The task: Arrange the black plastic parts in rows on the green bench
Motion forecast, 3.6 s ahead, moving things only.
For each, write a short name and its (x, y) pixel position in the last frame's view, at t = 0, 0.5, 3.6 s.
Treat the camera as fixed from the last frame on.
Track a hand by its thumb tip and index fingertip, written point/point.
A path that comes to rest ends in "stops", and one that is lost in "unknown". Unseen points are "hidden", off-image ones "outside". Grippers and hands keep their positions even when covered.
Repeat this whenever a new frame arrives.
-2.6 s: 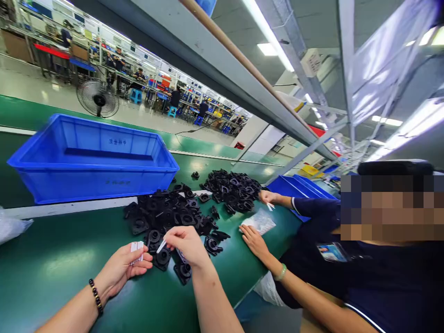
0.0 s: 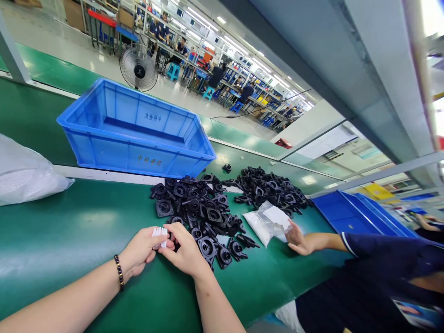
bunch of small white pins: (160, 238) (160, 237) (170, 239)
right hand: (163, 250)/(162, 230) (163, 250)/(162, 230) (162, 243)/(164, 240)

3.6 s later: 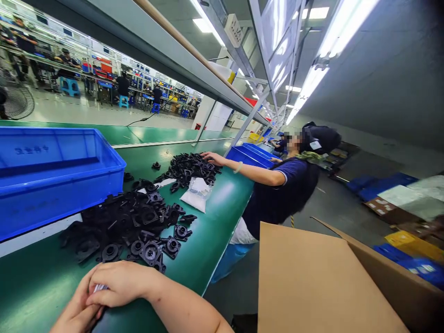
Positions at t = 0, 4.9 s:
right hand: (86, 305)/(91, 298) (60, 269)/(56, 258)

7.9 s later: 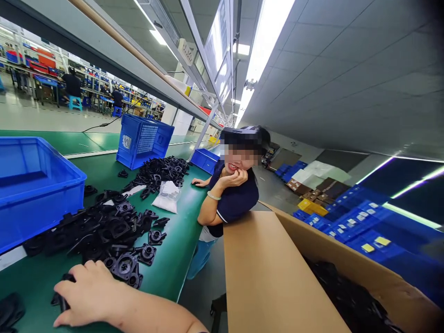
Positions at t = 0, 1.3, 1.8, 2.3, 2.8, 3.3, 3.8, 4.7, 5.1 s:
black plastic part: (65, 291) (70, 332) outside outside outside outside outside hidden hidden
black plastic part: hidden hidden (86, 320) (83, 329) outside outside outside outside outside
right hand: (42, 328)/(58, 291) (76, 327)/(68, 322) (62, 320)/(59, 310) (94, 320)/(90, 325) outside outside unknown

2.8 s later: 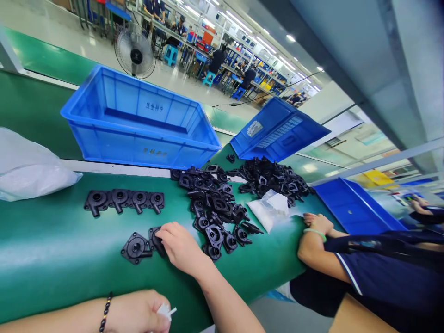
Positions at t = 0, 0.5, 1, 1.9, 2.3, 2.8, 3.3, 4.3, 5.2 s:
bunch of small white pins: (166, 312) (165, 321) (166, 322) (167, 321) (165, 321) (165, 314) (169, 311) (165, 320) (165, 318)
black plastic part: (136, 248) (117, 260) (96, 239) (86, 239) (84, 236) (87, 226) stops
black plastic part: (159, 240) (134, 257) (127, 249) (115, 234) (115, 231) (115, 227) (114, 224) stops
left hand: (175, 331)/outside outside outside outside outside (176, 330)/outside (180, 324)/outside outside outside
right hand: (166, 240)/(156, 238) (124, 280)/(111, 256) (83, 251)/(99, 239) (117, 235)/(114, 227) (81, 268)/(74, 240) (81, 257)/(77, 230) (203, 232)/(208, 214) (128, 228)/(142, 224) (174, 235)/(172, 234)

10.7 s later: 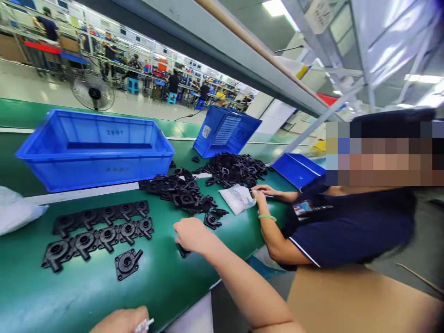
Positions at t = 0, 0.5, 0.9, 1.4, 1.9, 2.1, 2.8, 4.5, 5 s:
bunch of small white pins: hidden (126, 284) (96, 299) (68, 330) outside outside outside hidden hidden
black plastic part: (127, 264) (123, 270) (112, 283) (80, 311) (68, 310) (55, 311) (55, 299) (58, 297) (58, 297)
black plastic part: (184, 248) (171, 256) (140, 270) (132, 278) (101, 296) (91, 297) (88, 286) (89, 283) (89, 283)
right hand: (181, 237)/(181, 236) (176, 259)/(175, 255) (141, 274)/(144, 268) (136, 281)/(130, 274) (96, 302)/(96, 292) (88, 299)/(86, 291) (84, 290)/(79, 284) outside unknown

